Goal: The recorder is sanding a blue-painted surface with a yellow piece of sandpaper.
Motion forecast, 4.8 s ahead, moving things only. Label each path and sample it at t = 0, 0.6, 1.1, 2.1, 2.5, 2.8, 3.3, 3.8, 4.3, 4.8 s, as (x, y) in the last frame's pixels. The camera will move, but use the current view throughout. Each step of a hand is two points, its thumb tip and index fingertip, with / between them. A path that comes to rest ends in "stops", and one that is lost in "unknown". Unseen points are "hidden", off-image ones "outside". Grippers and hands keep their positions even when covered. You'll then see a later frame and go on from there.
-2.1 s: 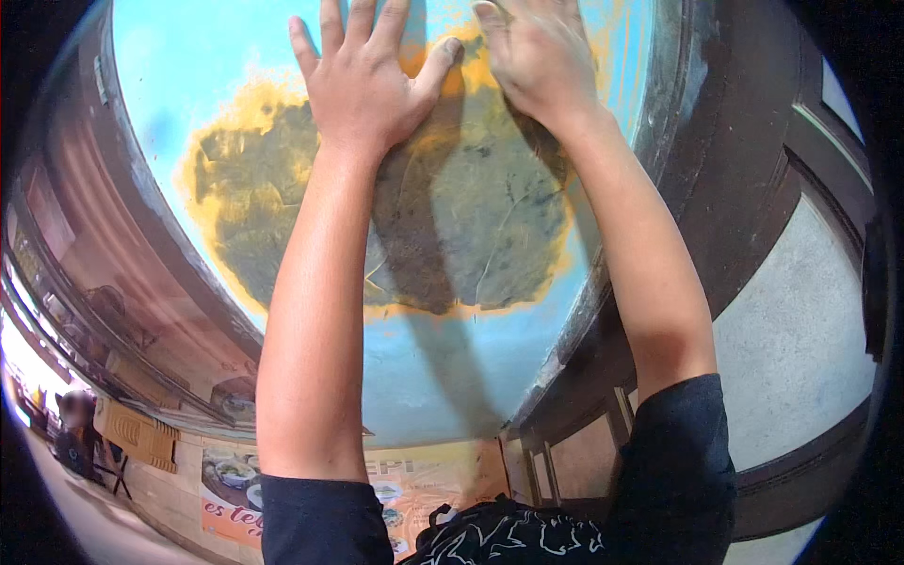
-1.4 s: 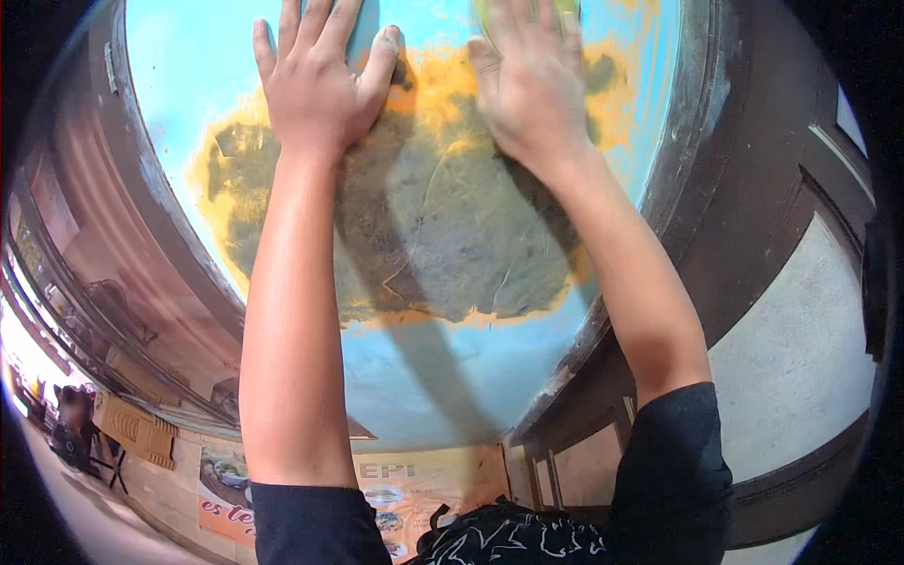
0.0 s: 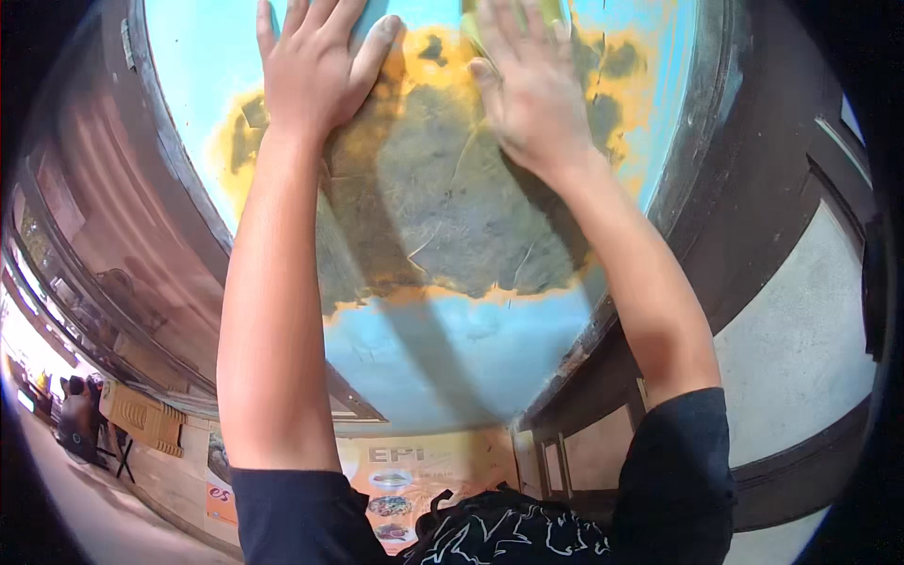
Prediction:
yellow sandpaper sheet: (511, 20) (414, 11) (410, 15) (427, 26) outside outside outside hidden hidden hidden
left hand: (384, 12)/outside (328, 24)/outside (321, 29)/outside (329, 27)/outside (291, 29)/outside (253, 48)/(240, 3) (243, 54)/(230, 10) unknown
right hand: (488, 45)/outside (387, 40)/outside (381, 43)/outside (393, 60)/outside (383, 41)/outside (330, 30)/outside (332, 6)/outside outside (314, 5)/outside (315, 32)/outside

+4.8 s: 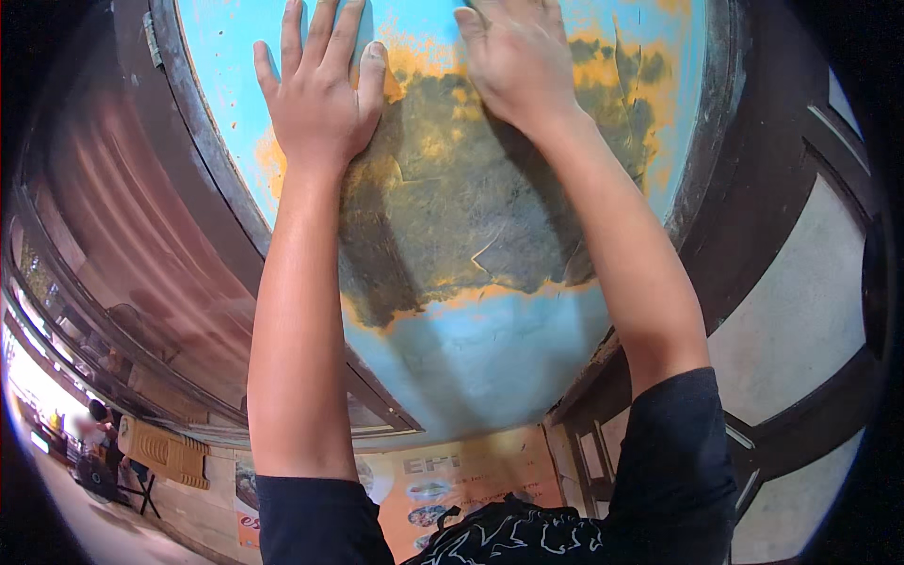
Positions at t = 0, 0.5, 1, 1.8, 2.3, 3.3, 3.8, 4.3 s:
yellow sandpaper sheet: hidden outside outside (447, 43) (441, 29) (445, 47) (456, 40) (465, 38)
right hand: (452, 31)/outside (460, 14)/outside (437, 23)/outside (424, 87)/(422, 27) (414, 68)/(422, 5) (412, 94)/(417, 35) (412, 83)/(425, 19) (417, 67)/(442, 10)

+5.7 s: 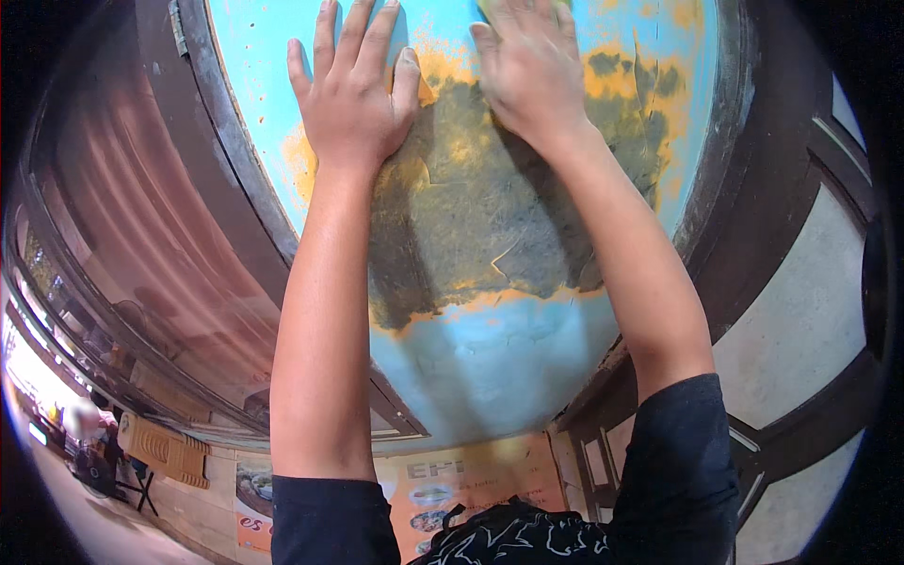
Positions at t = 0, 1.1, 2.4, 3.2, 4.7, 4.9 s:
yellow sandpaper sheet: (523, 14) (519, 31) (459, 36) (433, 39) (483, 47) (489, 47)
right hand: (477, 30)/outside (469, 58)/(486, 1) (431, 79)/(431, 18) (445, 93)/(420, 34) (532, 31)/outside (533, 31)/outside

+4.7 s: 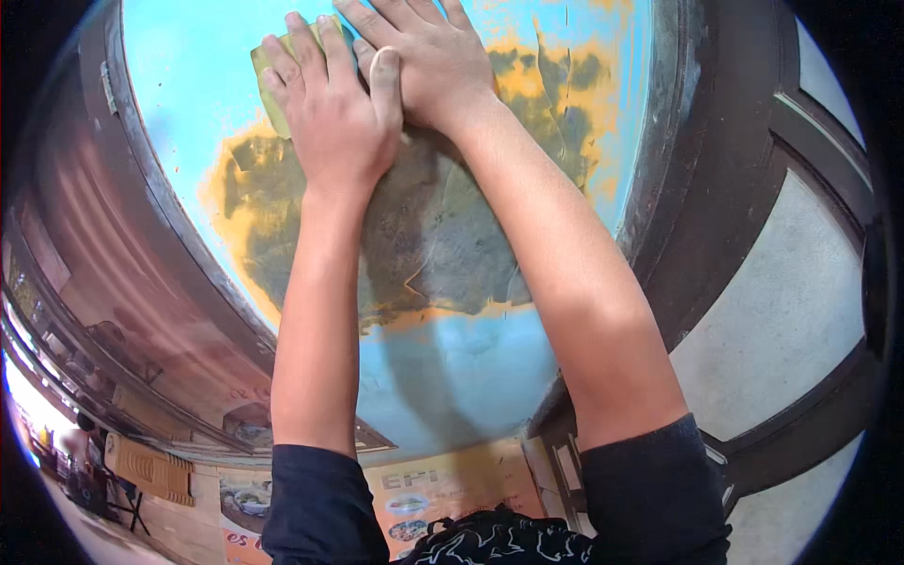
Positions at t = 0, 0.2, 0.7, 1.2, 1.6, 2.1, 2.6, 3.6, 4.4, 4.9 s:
yellow sandpaper sheet: (304, 78) (307, 77) (271, 83) (271, 116) (264, 91) (262, 100) (261, 112) (263, 117) (280, 115) (266, 102)
left hand: (394, 55)/(323, 17) (403, 72)/(344, 14) (376, 85)/(308, 19) (377, 111)/(299, 48) (376, 83)/(304, 16) unknown
right hand: (359, 44)/outside (365, 43)/outside (360, 36)/outside (353, 39)/outside (346, 38)/outside (345, 40)/outside (346, 42)/outside (326, 43)/outside (341, 41)/outside (336, 39)/outside

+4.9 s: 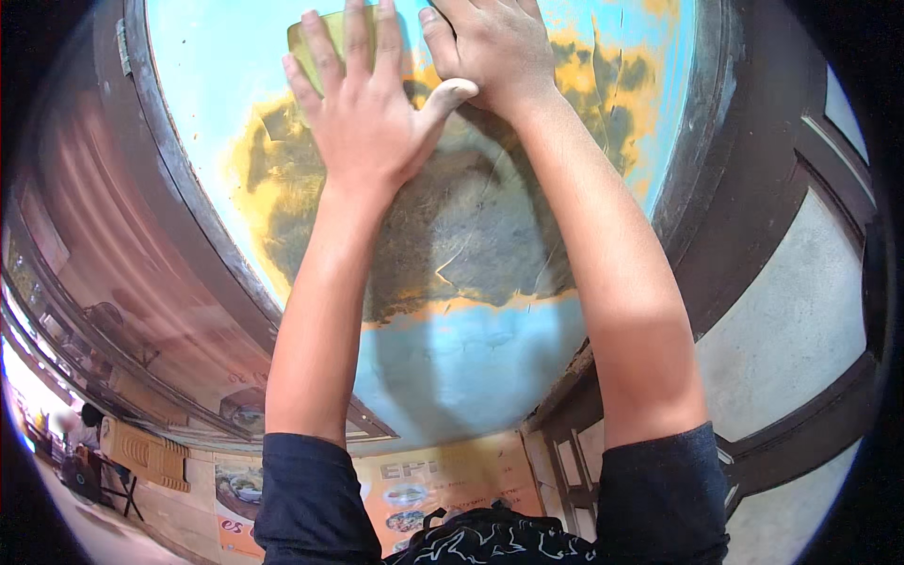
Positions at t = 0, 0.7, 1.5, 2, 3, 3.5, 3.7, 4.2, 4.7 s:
yellow sandpaper sheet: (342, 59) (303, 25) (332, 54) (348, 63) (356, 83) (343, 95) (322, 33) (298, 47) (289, 45)
left hand: (471, 70)/outside (462, 37)/outside (456, 70)/outside (477, 87)/outside (485, 100)/(411, 12) (464, 112)/(384, 34) (448, 50)/outside (424, 63)/outside (370, 65)/outside
right hand: (432, 6)/outside outside outside outside outside outside outside outside outside

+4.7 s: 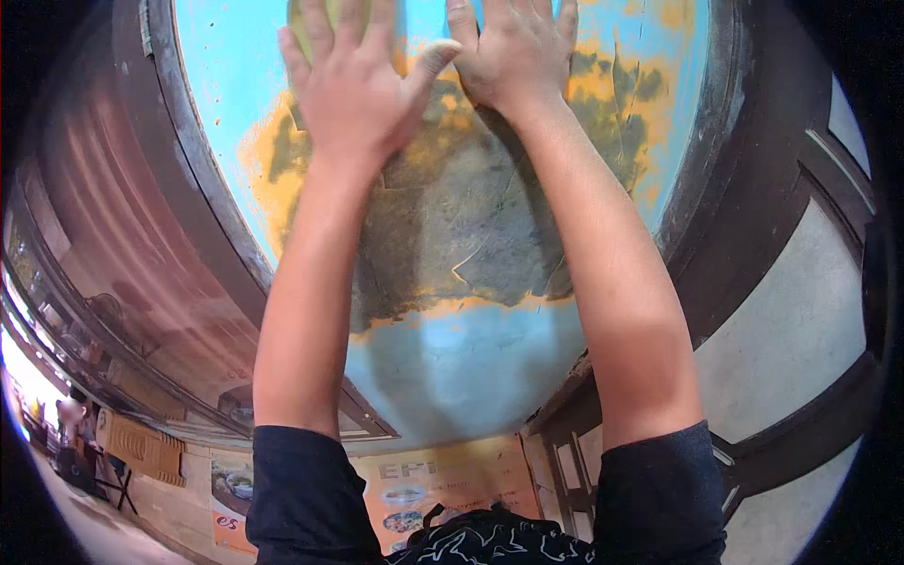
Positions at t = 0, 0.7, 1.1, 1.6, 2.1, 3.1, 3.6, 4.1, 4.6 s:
yellow sandpaper sheet: (342, 28) (229, 78) (259, 48) (279, 43) (289, 62) (252, 92) (283, 50) (295, 73) (441, 115)
left hand: (428, 58)/outside (338, 57)/(260, 12) (376, 52)/outside (395, 60)/outside (397, 67)/outside (365, 74)/(283, 22) (379, 28)/outside (372, 78)/(358, 22) (416, 166)/(410, 132)

